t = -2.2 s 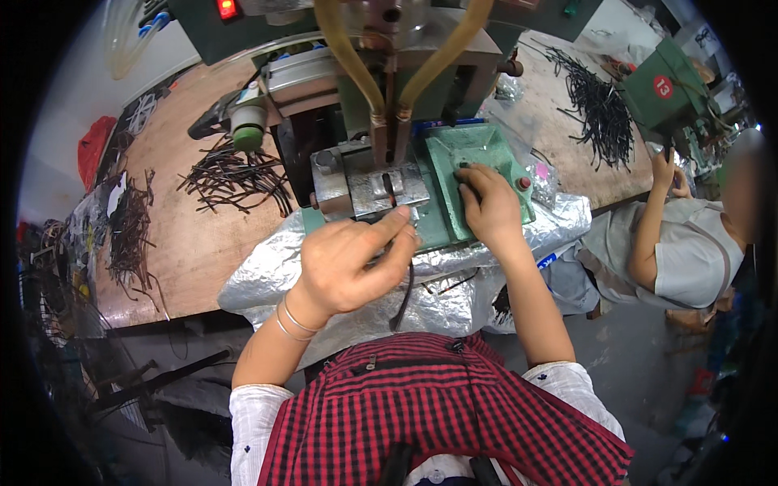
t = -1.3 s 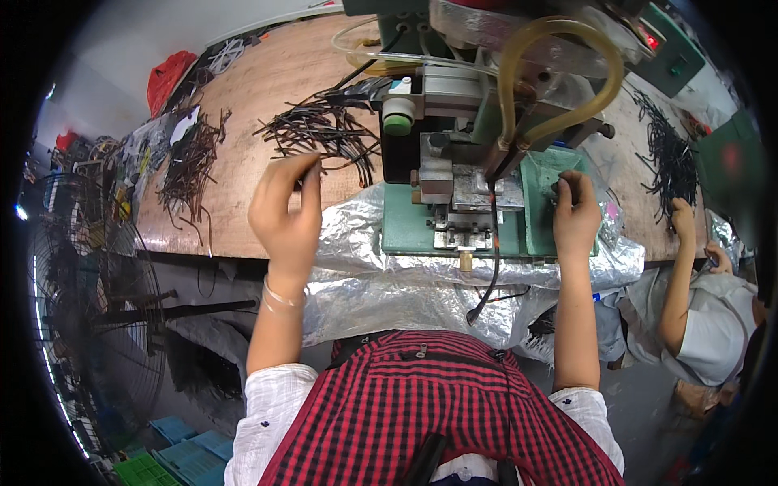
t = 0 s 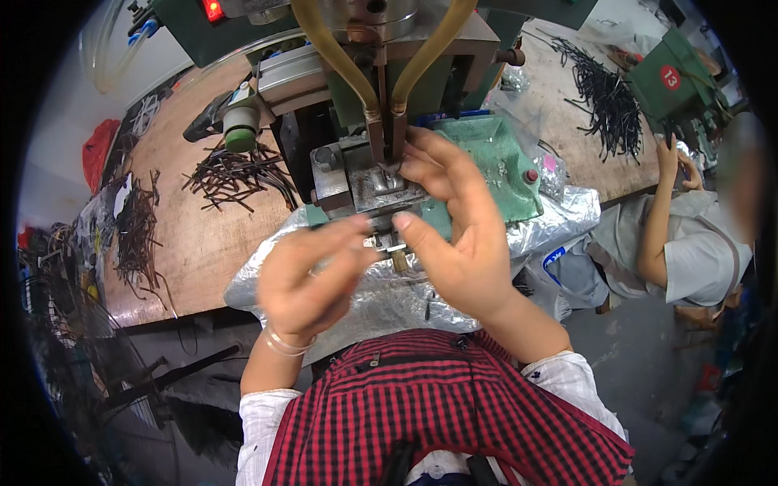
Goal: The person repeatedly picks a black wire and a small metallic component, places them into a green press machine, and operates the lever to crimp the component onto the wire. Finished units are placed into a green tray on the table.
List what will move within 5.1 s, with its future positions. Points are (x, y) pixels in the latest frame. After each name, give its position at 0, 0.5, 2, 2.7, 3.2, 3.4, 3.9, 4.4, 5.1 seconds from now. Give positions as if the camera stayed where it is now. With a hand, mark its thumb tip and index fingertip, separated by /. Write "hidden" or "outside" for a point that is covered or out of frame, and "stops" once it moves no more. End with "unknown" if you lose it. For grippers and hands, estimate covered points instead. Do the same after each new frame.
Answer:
dark wire-like strip: hidden (405, 275) (404, 259) hidden hidden hidden hidden hidden hidden
dark wire-like strip: hidden hidden (249, 187) (308, 216) (374, 249) (407, 264) (400, 272) (405, 252) (405, 252)
left hand: (363, 246)/(356, 243) (417, 245)/(407, 241) (242, 180)/(251, 181) (253, 171)/(241, 165) (351, 218)/(342, 211) (418, 239)/(414, 229) (414, 248)/(415, 232) (216, 203)/(219, 194) (257, 177)/(253, 177)
right hand: (399, 209)/(418, 133) (483, 166)/(488, 160) (406, 169)/(425, 138) (390, 174)/(405, 137) (408, 208)/(421, 130) (465, 157)/(470, 119) (465, 159)/(468, 152) (471, 160)/(469, 152) (425, 161)/(424, 146)

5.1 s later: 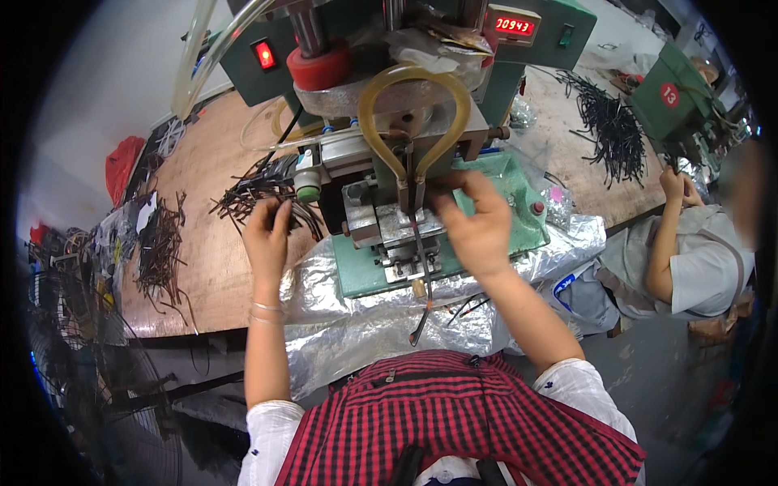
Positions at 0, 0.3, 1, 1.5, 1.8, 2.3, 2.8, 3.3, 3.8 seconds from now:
dark wire-like strip: (270, 209) (269, 229) (431, 289) (440, 276) (440, 276) (440, 276) hidden hidden hidden
dark wire-like strip: hidden hidden hidden hidden hidden (241, 248) (286, 189) (429, 285) (424, 296)
left hand: (286, 206)/(282, 206) (292, 223)/(283, 215) (436, 269)/(425, 268) (359, 287)/(359, 276) (223, 213)/(217, 214) (246, 250)/(244, 255) (260, 201)/(259, 189) (434, 276)/(431, 270) (428, 279)/(428, 268)
right hand: (442, 197)/(442, 184) (421, 208)/(437, 175) (524, 194)/(527, 182) (512, 221)/(517, 218) (516, 209)/(514, 197) (508, 222)/(507, 211) (418, 207)/(436, 161) (505, 223)/(498, 205) (499, 229)/(500, 222)

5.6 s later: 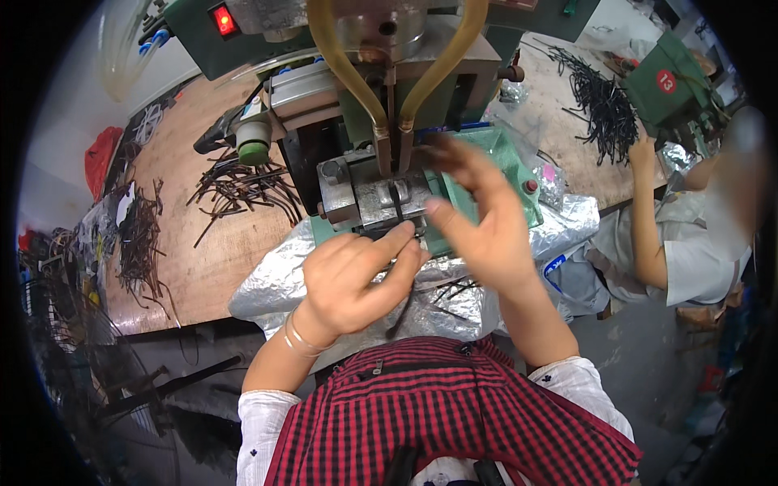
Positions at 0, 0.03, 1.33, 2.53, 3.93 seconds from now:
dark wire-like strip: (410, 265) (415, 264) (442, 257) hidden hidden
dark wire-like strip: hidden hidden (229, 239) (417, 269) hidden
left hand: (412, 255)/(412, 252) (414, 252)/(411, 251) (230, 245)/(230, 247) (413, 248)/(415, 249) (244, 174)/(240, 170)
right hand: (431, 204)/(440, 135) (453, 190)/(463, 129) (523, 212)/(525, 202) (480, 197)/(477, 172) (478, 206)/(479, 199)

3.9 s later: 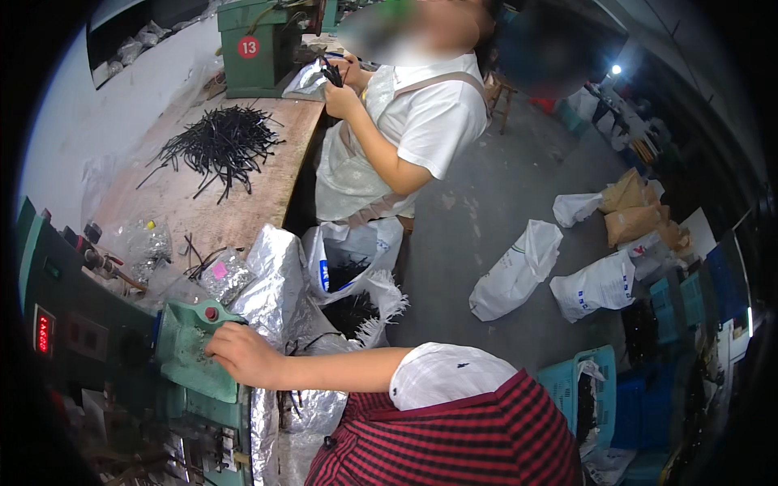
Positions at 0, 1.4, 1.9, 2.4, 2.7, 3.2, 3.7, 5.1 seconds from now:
dark wire-like strip: hidden outside (222, 467) (209, 475) (209, 475) (209, 475) (209, 475) hidden
left hand: outside outside (228, 449)/(209, 454) outside outside outside unknown
right hand: (219, 361)/(213, 357) (181, 450)/(142, 409) (208, 318)/(200, 310) (222, 337)/(217, 333) (214, 329)/(210, 326) (207, 357)/(200, 352) (170, 430)/(151, 402) (207, 317)/(196, 307)

